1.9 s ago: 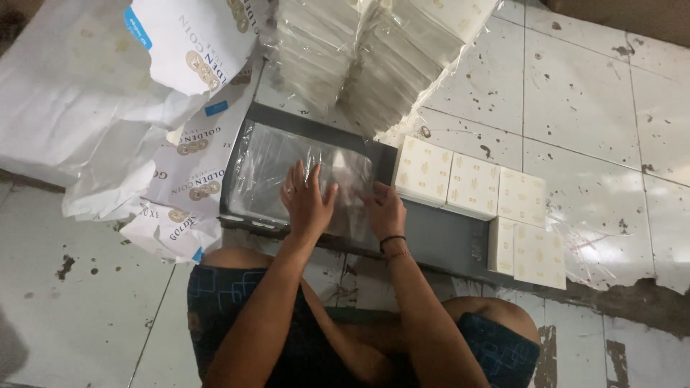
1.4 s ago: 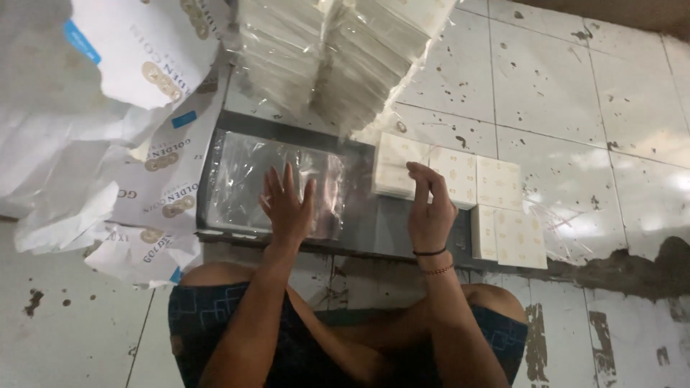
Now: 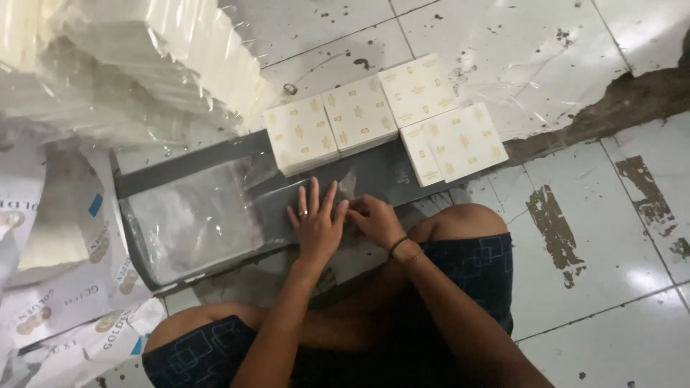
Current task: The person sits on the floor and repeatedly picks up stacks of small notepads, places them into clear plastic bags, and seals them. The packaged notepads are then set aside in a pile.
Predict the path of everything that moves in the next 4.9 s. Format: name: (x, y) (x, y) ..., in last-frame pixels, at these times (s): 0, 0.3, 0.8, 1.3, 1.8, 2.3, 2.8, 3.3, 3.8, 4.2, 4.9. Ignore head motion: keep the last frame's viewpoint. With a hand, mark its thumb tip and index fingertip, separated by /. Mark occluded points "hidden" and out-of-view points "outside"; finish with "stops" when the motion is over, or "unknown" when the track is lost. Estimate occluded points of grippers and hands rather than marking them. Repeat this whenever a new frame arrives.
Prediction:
stack of cream notepads with gold print: (460, 143) (460, 143) (447, 149) (452, 157) (436, 154) (432, 147) (429, 146) (430, 148) (434, 152) (410, 184) (374, 197)
left hand: (345, 204)/(335, 185) (373, 181)/(359, 161) (449, 148)/(413, 147) (433, 147)/(396, 141) (438, 163)/(416, 134) (424, 176)/(401, 124) (428, 158)/(405, 128) (423, 165)/(409, 138) (426, 167)/(410, 146) (409, 192)/(401, 191) (372, 205)/(365, 200)
right hand: (350, 208)/(355, 201) (484, 139)/(496, 127) (464, 126)/(466, 130) (469, 158)/(475, 138) (451, 160)/(456, 135) (447, 154)/(449, 122) (436, 164)/(445, 127) (439, 157)/(442, 135) (443, 157)/(444, 129) (448, 185)/(441, 176) (400, 214)/(401, 191)

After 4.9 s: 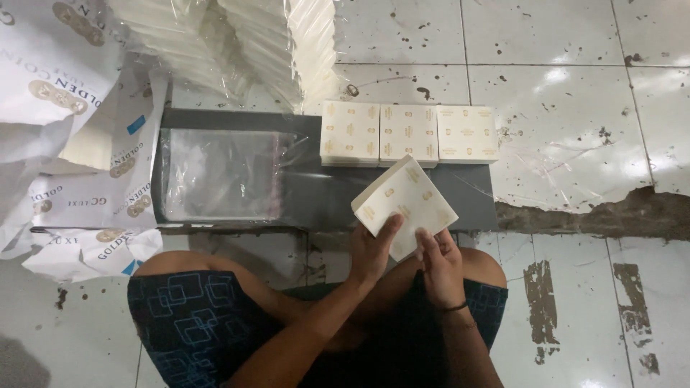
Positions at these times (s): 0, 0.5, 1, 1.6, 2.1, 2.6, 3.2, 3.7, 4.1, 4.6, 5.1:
stack of cream notepads with gold print: (404, 208) (406, 210) (406, 213) (416, 217) (426, 214) (394, 214) (445, 219) (397, 223) (394, 228) (380, 235) (374, 218)
left hand: (407, 212)/(396, 207) (412, 215)/(402, 210) (410, 218)/(402, 216) (414, 219)/(409, 230) (360, 206)/(350, 192) (348, 207)/(347, 199) (359, 206)/(353, 207) (361, 197)/(358, 198) (361, 203)/(358, 201) (343, 200)/(343, 200) (341, 206)/(339, 204)
right hand: (422, 231)/(427, 212) (440, 233)/(432, 224) (444, 227)/(432, 221) (457, 227)/(443, 226) (469, 218)/(454, 213) (426, 209)/(425, 208) (481, 223)/(466, 228) (433, 215)/(426, 211) (431, 218)/(424, 210) (411, 215)/(401, 212) (404, 204)/(396, 204)

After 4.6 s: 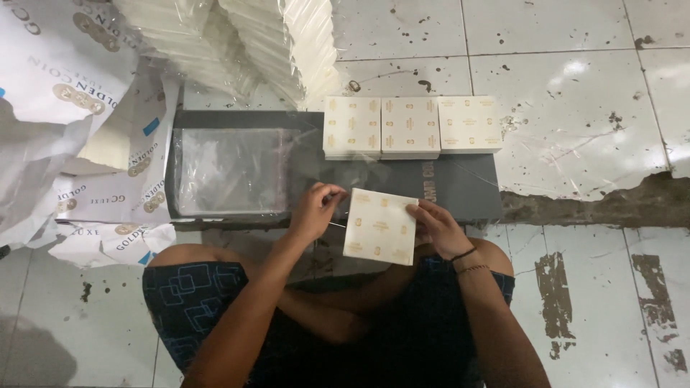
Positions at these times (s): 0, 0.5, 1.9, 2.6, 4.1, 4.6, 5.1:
clear plastic bag: (334, 179) (329, 176) (311, 173) (324, 185) (357, 219) (360, 228) (358, 228)
stack of cream notepads with gold print: (381, 226) (374, 210) (362, 198) (351, 209) (358, 225) (354, 232) (358, 231)
left hand: (343, 192)/(343, 192) (341, 197)/(339, 197) (345, 185)/(342, 185) (338, 200)/(334, 217) (337, 231)/(335, 231) (350, 217)/(345, 215) (340, 204)/(341, 210)
right hand: (411, 205)/(401, 203) (402, 195)/(396, 195) (390, 193)/(388, 188) (384, 203)/(379, 199) (400, 219)/(392, 221) (381, 217)/(383, 208) (377, 207)/(376, 206)

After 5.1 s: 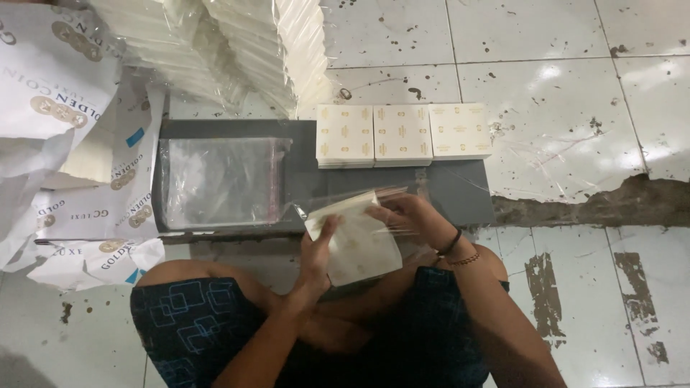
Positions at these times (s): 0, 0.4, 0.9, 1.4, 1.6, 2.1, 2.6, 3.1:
clear plastic bag: (356, 235) (359, 183) (380, 183) stops
stack of cream notepads with gold print: (355, 238) (355, 198) (380, 186) stops
left hand: (337, 212)/(337, 217) (309, 184)/(349, 181) (361, 207)/(342, 163) (370, 177)/(366, 174) (365, 168)/(364, 168) (359, 161)/(358, 163) (372, 186)/(356, 165) (370, 183)/(362, 166)
right hand: (373, 214)/(372, 213) (401, 200)/(410, 171) (404, 205)/(408, 187) (412, 182)/(415, 168) (422, 170)/(419, 174) (428, 171)/(425, 166) (432, 178)/(426, 178) (403, 192)/(411, 165)

